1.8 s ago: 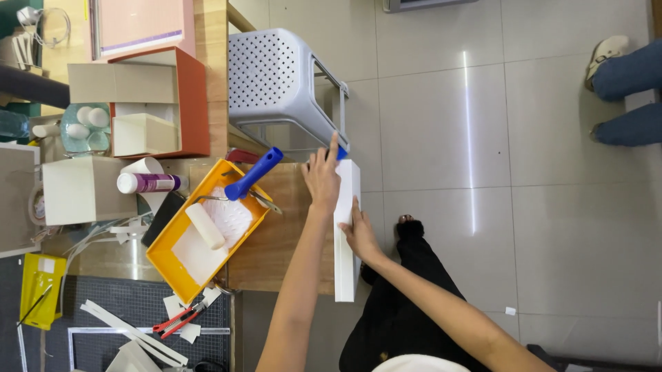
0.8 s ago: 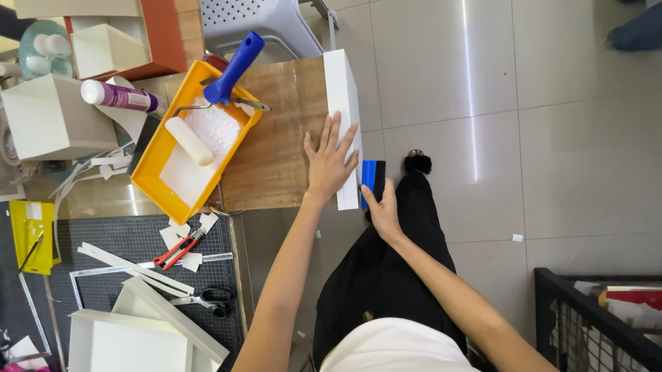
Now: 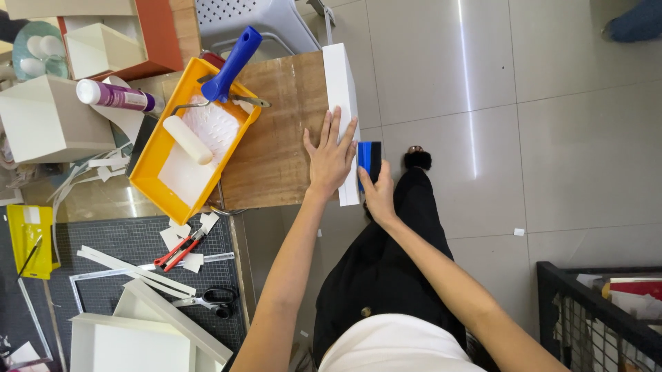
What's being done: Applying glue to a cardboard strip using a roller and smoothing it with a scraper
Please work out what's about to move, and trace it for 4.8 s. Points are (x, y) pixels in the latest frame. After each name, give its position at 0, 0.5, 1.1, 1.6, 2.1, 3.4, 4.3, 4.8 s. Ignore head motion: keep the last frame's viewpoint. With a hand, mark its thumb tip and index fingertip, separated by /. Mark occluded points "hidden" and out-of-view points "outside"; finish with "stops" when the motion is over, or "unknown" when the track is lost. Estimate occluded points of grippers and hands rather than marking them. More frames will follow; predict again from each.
blue scraper with black felt edge: (369, 161) (368, 145) (362, 97) (359, 61) (354, 23) (353, 20) (339, 39) (343, 42)
left hand: (355, 141)/(358, 118) (351, 138)/(352, 114) (357, 140)/(344, 110) stops
right hand: (361, 166)/(369, 165) (360, 148)/(366, 147) (353, 101)/(361, 101) (349, 65)/(358, 63) (343, 28)/(352, 27) (355, 12)/outside (341, 31)/(335, 29) (350, 33)/(346, 28)

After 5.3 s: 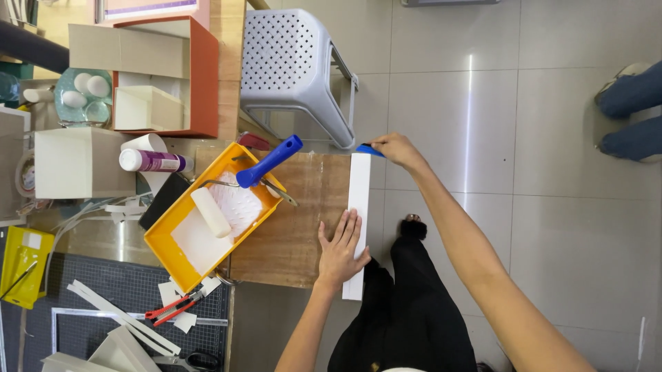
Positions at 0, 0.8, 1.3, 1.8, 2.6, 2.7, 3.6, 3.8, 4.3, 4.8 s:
blue scraper with black felt edge: (369, 151) (378, 145) (356, 220) (357, 215) (365, 236) (369, 219) (370, 294) (368, 295) (373, 292) (367, 296)
left hand: (366, 246)/(362, 217) (366, 249)/(362, 219) (370, 251)/(342, 217) (368, 252)/(332, 221) (366, 289)/(354, 285) (366, 284)/(358, 287) (362, 287)/(354, 285) (358, 285)/(356, 283) (355, 285)/(354, 284) (356, 290)/(353, 288)
right hand: (371, 144)/(368, 142) (382, 140)/(384, 129) (368, 226)/(356, 215) (369, 218)/(356, 211) (372, 241)/(362, 225) (373, 226)/(369, 205) (366, 297)/(373, 295) (372, 294)/(373, 296) (367, 295)/(370, 292) (364, 293)/(366, 287)

